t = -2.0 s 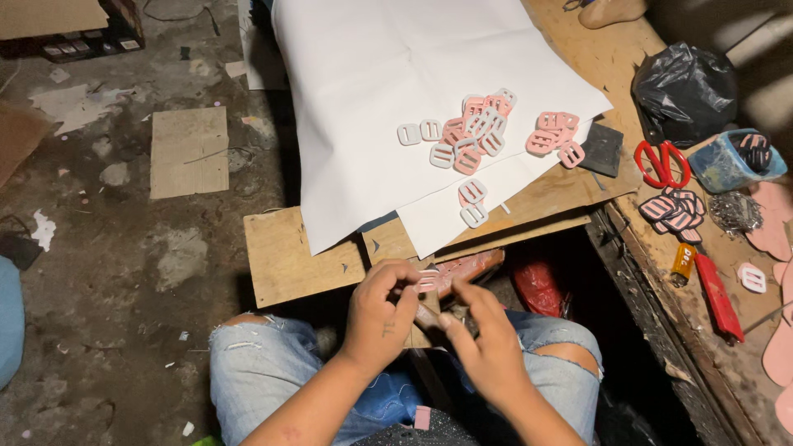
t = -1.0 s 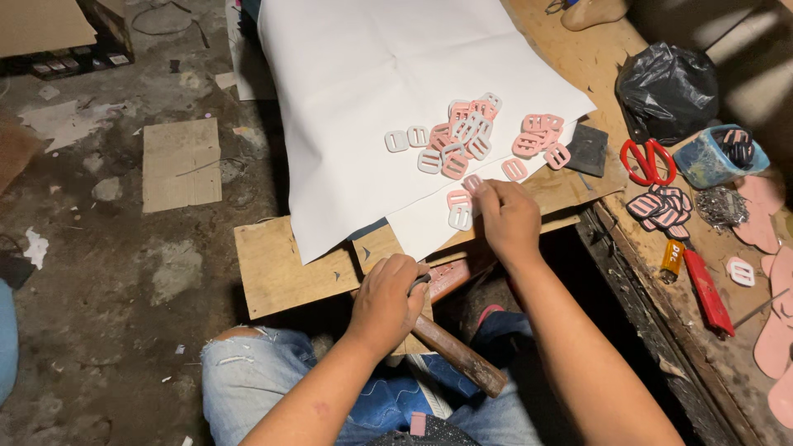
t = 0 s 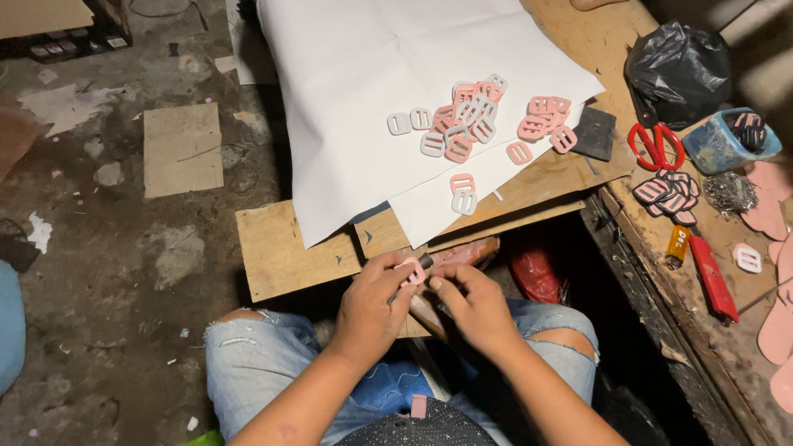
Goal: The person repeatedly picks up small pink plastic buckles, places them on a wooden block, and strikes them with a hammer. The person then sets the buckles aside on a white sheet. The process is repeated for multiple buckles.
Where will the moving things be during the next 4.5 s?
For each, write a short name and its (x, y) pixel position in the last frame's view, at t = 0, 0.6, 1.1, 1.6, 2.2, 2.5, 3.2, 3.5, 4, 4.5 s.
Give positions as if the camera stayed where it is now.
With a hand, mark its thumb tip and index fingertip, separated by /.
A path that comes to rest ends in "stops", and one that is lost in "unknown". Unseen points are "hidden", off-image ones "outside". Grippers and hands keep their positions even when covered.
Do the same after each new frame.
hammer with wooden handle: (430, 317) (460, 294) (452, 300) (443, 293) (433, 283) (457, 286) (445, 288) (452, 292) (426, 316) (449, 331)
pink plastic buckle: (411, 270) (404, 270) (404, 268) (403, 265) (409, 272) (404, 265) (412, 268) (413, 260) (413, 265) (462, 236)
left hand: (413, 287)/(413, 263) (395, 268)/(385, 262) (395, 269)/(388, 261) (401, 274)/(378, 270) (406, 272)/(376, 268) (404, 271)/(379, 265) (390, 280)/(389, 260) (395, 288)/(405, 265) (406, 274)/(413, 245) (424, 272)/(420, 250)
right hand: (429, 290)/(434, 276) (462, 317)/(463, 281) (454, 323)/(451, 285) (447, 318)/(445, 286) (437, 306)/(436, 272) (458, 314)/(458, 274) (451, 316)/(448, 284) (456, 321)/(452, 287) (439, 350)/(440, 311) (470, 234)/(465, 228)

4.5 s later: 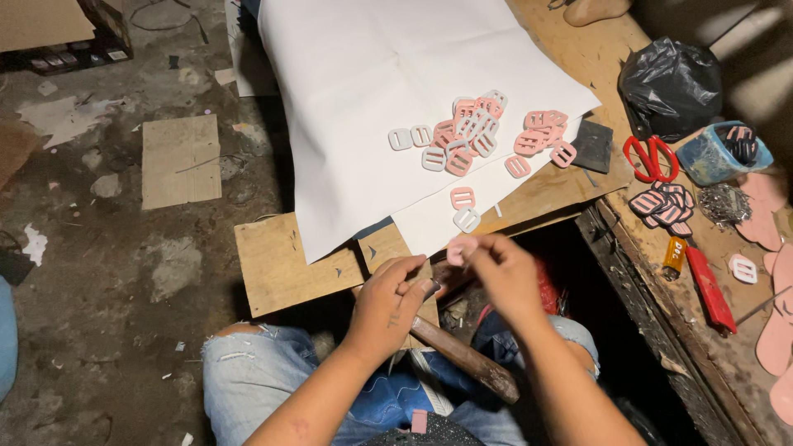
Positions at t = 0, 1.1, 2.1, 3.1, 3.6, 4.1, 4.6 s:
pink plastic buckle: (461, 250) (488, 157) (488, 157) (488, 157) (488, 165) hidden hidden
white plastic buckle: (466, 219) (436, 261) hidden (685, 216) stops
right hand: (469, 249)/(464, 242) (454, 254)/(448, 258) (656, 204)/(664, 200) (542, 141)/(549, 139) (488, 167)/(495, 156) (468, 180)/(474, 164) (507, 152)/(524, 137)

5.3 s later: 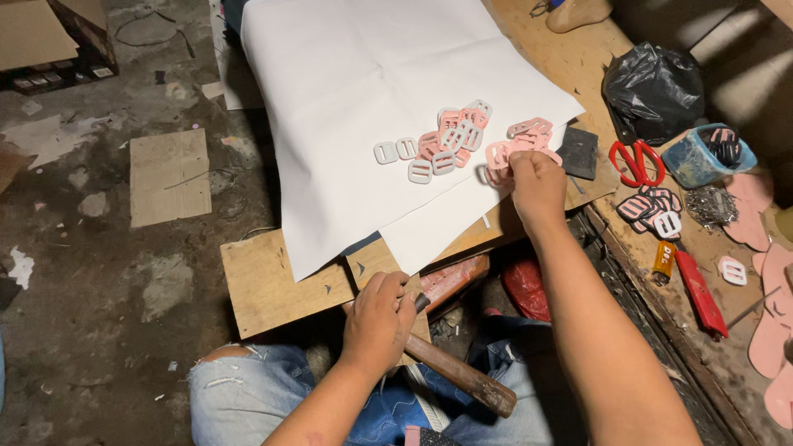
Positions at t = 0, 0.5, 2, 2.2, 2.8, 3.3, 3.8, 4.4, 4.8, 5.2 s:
hammer with wooden handle: (445, 364) (445, 365) (462, 376) (462, 376) (448, 347) (453, 308) (437, 315) (449, 314) (448, 301) (444, 308)
pink plastic buckle: hidden hidden (466, 312) (467, 316) (387, 294) (404, 290) stops
left hand: (411, 298)/(407, 281) (411, 300)/(406, 282) (457, 321)/(466, 307) (457, 317)/(463, 303) (376, 298)/(373, 287) (401, 308)/(393, 289) (398, 306)/(394, 302) (399, 311)/(398, 305) (398, 316)/(398, 308) (389, 311)/(387, 302)
right hand: (517, 159)/(509, 164) (465, 164)/(474, 162) (476, 316)/(466, 299) (491, 327)/(480, 313) (457, 376)/(458, 346) (460, 342)/(463, 299) (446, 344)/(445, 308) (455, 347)/(455, 317) (449, 335)/(448, 298) (441, 341)/(439, 311)

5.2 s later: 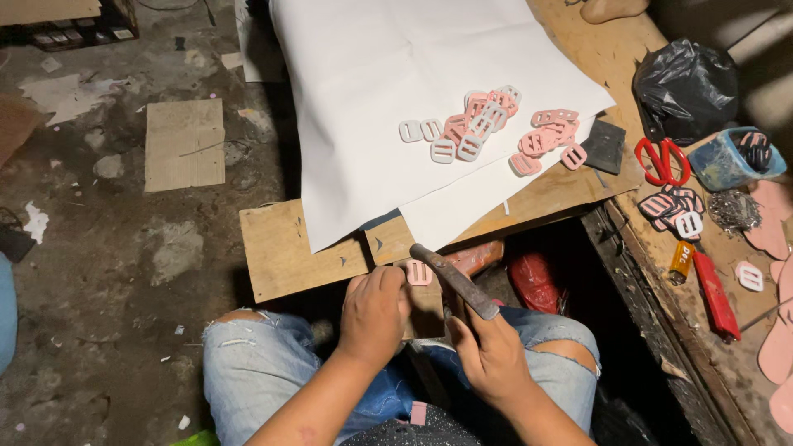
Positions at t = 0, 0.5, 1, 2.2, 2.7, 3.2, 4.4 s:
hammer with wooden handle: (457, 291) (454, 305) (431, 329) (449, 346) (449, 346) (439, 338) (462, 289)
pink plastic buckle: hidden hidden hidden hidden (434, 256) (428, 275) (420, 281)
left hand: (401, 292)/(400, 282) (402, 288)/(406, 269) (413, 282)/(417, 261) (420, 243)/(408, 241) (415, 260)/(420, 234) (422, 294)/(414, 278) (425, 289)/(417, 275)
right hand: (451, 324)/(451, 295) (455, 340)/(459, 305) (439, 362)/(447, 320) (478, 151)/(483, 144) (452, 249)/(449, 250) (441, 371)/(456, 328) (459, 320)/(462, 286)

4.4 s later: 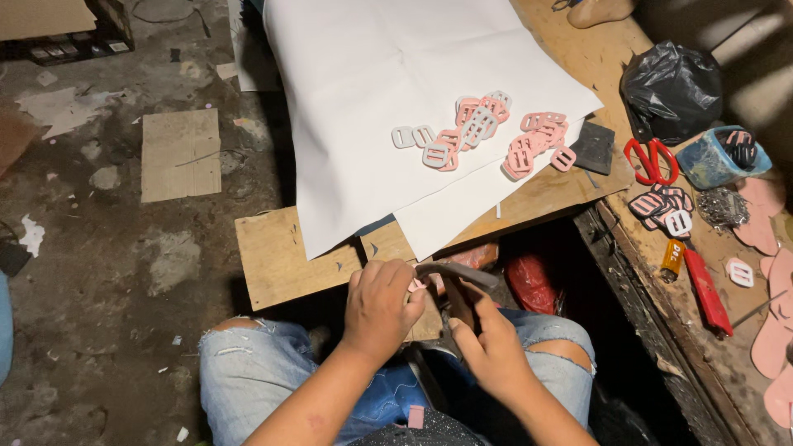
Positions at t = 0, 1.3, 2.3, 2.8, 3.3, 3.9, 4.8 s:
hammer with wooden handle: (457, 292) (451, 282) (444, 319) (428, 330) (447, 349) stops
pink plastic buckle: (415, 285) (413, 278) (416, 279) (408, 271) (506, 196) hidden hidden
left hand: (420, 293)/(412, 279) (409, 296)/(414, 285) (404, 297)/(400, 283) (404, 275)/(405, 262) (422, 241)/(415, 241) (419, 238)/(407, 239) (415, 240)/(404, 242)
right hand: (454, 323)/(457, 289) (449, 313)/(451, 280) (453, 346)/(451, 302) (433, 362)/(438, 317) (511, 196)/(511, 190) (490, 132)/(490, 116) (495, 141)/(504, 136)

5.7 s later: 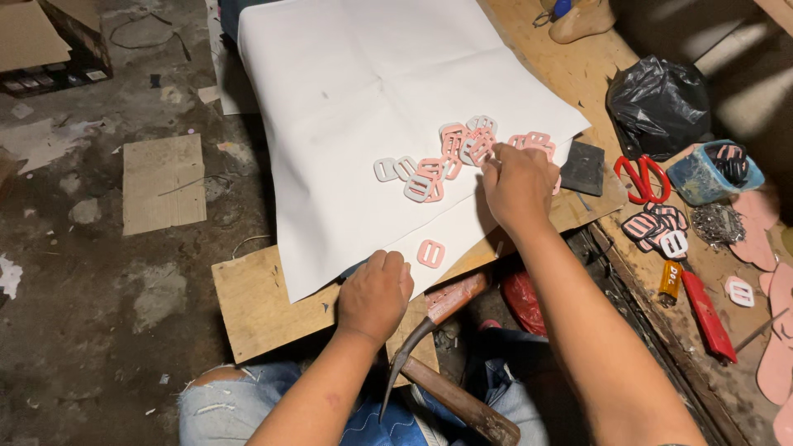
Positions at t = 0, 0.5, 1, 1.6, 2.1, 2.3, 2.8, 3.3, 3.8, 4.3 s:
hammer with wooden handle: (445, 393) (445, 393) (445, 393) (445, 393) (445, 393) (445, 393) (445, 393) (445, 393) (445, 393) (425, 372)
pink plastic buckle: hidden (535, 141) (488, 137) (432, 248) (428, 253) stops
pink plastic buckle: hidden hidden hidden (480, 142) (475, 143) (444, 213) (427, 252) stops
pink plastic buckle: hidden hidden hidden hidden hidden (484, 143) (481, 141) (488, 165) (431, 281) (409, 313)
left hand: (407, 269)/(395, 271) (407, 270)/(396, 271) (407, 270)/(396, 272) (408, 268)/(395, 270) (406, 270)/(395, 272) (407, 269)/(395, 272) (406, 272)/(394, 272) (405, 271)/(394, 271) (406, 269)/(396, 271) (401, 327)/(402, 303)
right hand: (483, 169)/(492, 154) (521, 147)/(525, 140) (505, 144)/(502, 142) (445, 230)/(451, 226) (479, 149)/(486, 139) (457, 205)/(457, 201) (483, 151)/(498, 144) (504, 169)/(501, 172) (446, 275)/(443, 274) (431, 335)/(438, 314)

